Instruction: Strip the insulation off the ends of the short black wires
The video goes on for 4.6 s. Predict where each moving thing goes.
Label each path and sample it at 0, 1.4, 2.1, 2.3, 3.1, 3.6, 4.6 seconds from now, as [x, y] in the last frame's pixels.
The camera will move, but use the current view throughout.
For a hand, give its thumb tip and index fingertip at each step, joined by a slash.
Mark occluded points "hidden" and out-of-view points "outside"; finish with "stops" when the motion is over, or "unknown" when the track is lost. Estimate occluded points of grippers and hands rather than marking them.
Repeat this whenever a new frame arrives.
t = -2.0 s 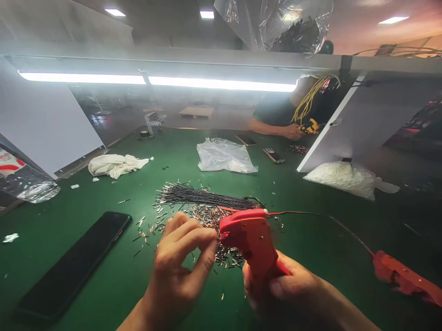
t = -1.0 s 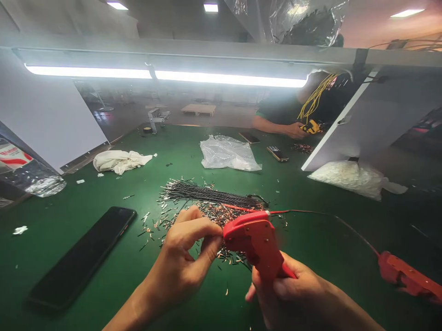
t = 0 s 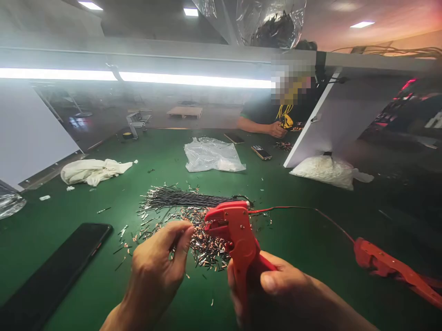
red wire stripper: [242, 242] [247, 216] [248, 210] [252, 209] [251, 213] [248, 219] [246, 236]
left hand: [190, 232]/[193, 232] [216, 258]/[223, 264] [217, 263]/[225, 268] [220, 266]/[229, 266] [206, 250]/[208, 240] [201, 249]/[207, 247] [195, 246]/[204, 241]
right hand: [267, 282]/[235, 282] [248, 248]/[241, 251] [251, 234]/[245, 234] [248, 233]/[245, 235] [256, 237]/[259, 236] [259, 244]/[243, 217] [262, 299]/[229, 260]

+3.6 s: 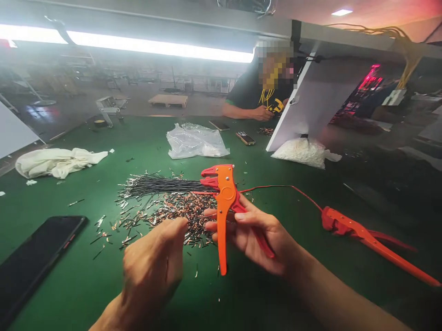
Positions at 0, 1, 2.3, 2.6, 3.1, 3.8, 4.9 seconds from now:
red wire stripper: [227, 196] [223, 210] [224, 226] [224, 217] [220, 221] [220, 217] [231, 211]
left hand: [180, 228]/[186, 225] [172, 225]/[182, 219] [194, 235]/[204, 233] [192, 235]/[202, 228] [189, 231]/[198, 228] [157, 216]/[160, 210] [161, 217]/[167, 215]
right hand: [236, 217]/[223, 195] [235, 261]/[207, 233] [238, 266]/[220, 281] [235, 236]/[223, 267] [227, 227]/[221, 271] [227, 244]/[212, 254] [236, 254]/[214, 238]

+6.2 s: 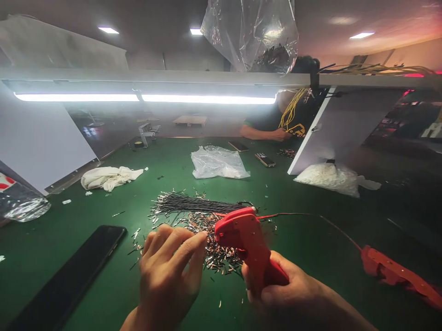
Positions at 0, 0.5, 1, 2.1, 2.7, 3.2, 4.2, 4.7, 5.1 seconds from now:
red wire stripper: [254, 246] [243, 243] [247, 248] [254, 244] [257, 244] [255, 244] [257, 241] [250, 246] [255, 231]
left hand: [201, 240]/[206, 240] [199, 236]/[204, 235] [201, 237]/[206, 237] [200, 239]/[209, 239] [193, 238]/[204, 236] [193, 240]/[207, 237] [200, 239]/[209, 236] [197, 236]/[202, 235] [209, 246]/[215, 250]
right hand: [261, 299]/[250, 279] [248, 295]/[250, 282] [271, 296]/[247, 301] [267, 303]/[250, 286] [269, 304]/[254, 289] [270, 312]/[254, 295] [251, 290]/[258, 282] [265, 291]/[239, 292] [261, 262]/[236, 251]

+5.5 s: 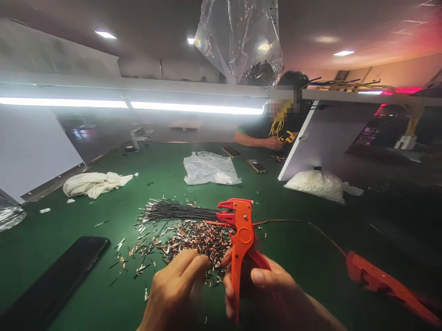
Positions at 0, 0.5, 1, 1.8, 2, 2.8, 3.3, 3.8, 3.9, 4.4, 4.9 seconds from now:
red wire stripper: [243, 236] [239, 242] [239, 243] [235, 260] [233, 264] [234, 270] [237, 252] [239, 244] [243, 233] [247, 232] [237, 252]
short black wire: hidden hidden hidden hidden hidden hidden hidden hidden hidden [223, 274] [194, 247]
left hand: [198, 261]/[207, 268] [193, 258]/[203, 257] [191, 247]/[202, 246] [184, 257]/[192, 260] [185, 255]/[193, 262] [190, 263]/[190, 279] [190, 258]/[192, 264] [184, 250]/[188, 257] [187, 253]/[192, 258] [205, 275]/[217, 279] [187, 249]/[192, 255]
right hand: [254, 273]/[229, 263] [246, 284]/[225, 274] [250, 286]/[227, 277] [256, 317]/[228, 300] [257, 326]/[225, 317] outside/[236, 324] [240, 305]/[235, 290] [246, 275]/[226, 273] [243, 266]/[229, 261] [235, 269]/[232, 257] [235, 302]/[225, 286]

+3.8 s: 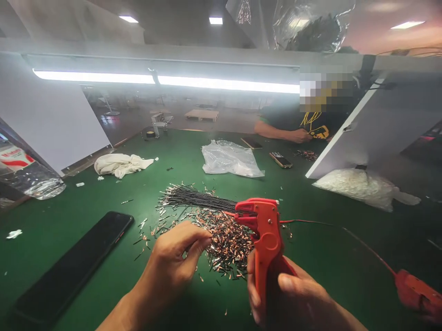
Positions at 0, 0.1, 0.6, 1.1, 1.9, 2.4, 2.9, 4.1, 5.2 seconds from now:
red wire stripper: [268, 241] [274, 230] [279, 230] [264, 250] [275, 239] [269, 250] [267, 259] [266, 258] [283, 234]
short black wire: hidden hidden [248, 270] [218, 237] [195, 206] [218, 228] [224, 238] hidden hidden
left hand: [207, 239]/[211, 246] [210, 242]/[216, 249] [227, 266]/[240, 273] [210, 238]/[214, 244] [199, 213]/[196, 214] [209, 239]/[214, 235] [210, 242]/[220, 246] [204, 249]/[216, 246] [229, 268]/[239, 267]
right hand: [278, 277]/[251, 269] [275, 267]/[255, 257] [265, 268]/[260, 254] [264, 304]/[250, 282] [275, 292]/[257, 270] [277, 311]/[255, 287] outside/[255, 305] [269, 328]/[262, 315] [268, 268]/[261, 254]

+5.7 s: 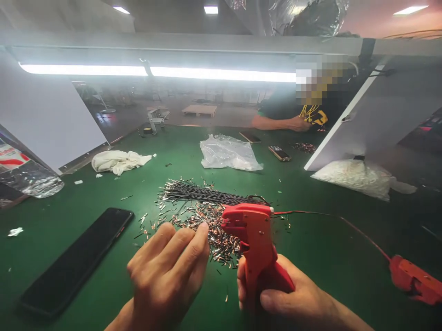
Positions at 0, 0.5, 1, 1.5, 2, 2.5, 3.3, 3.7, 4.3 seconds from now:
red wire stripper: [260, 246] [261, 253] [262, 253] [263, 241] [282, 223] [268, 235] [264, 248] [266, 249] [267, 255]
short black wire: hidden [128, 238] [130, 236] [139, 237] [146, 238] [140, 259] [117, 260] [117, 256] [126, 266]
left hand: [199, 232]/[211, 231] [192, 234]/[204, 231] [196, 240]/[208, 239] [197, 239]/[211, 232] [208, 237]/[215, 237] [208, 238]/[216, 238] [193, 236]/[205, 227] stops
right hand: [265, 307]/[244, 286] [271, 325]/[246, 296] outside/[250, 307] [262, 297]/[263, 294] [273, 261]/[258, 246] [276, 283]/[255, 268] [281, 316]/[252, 291] [282, 315]/[256, 297] [263, 322]/[265, 312]

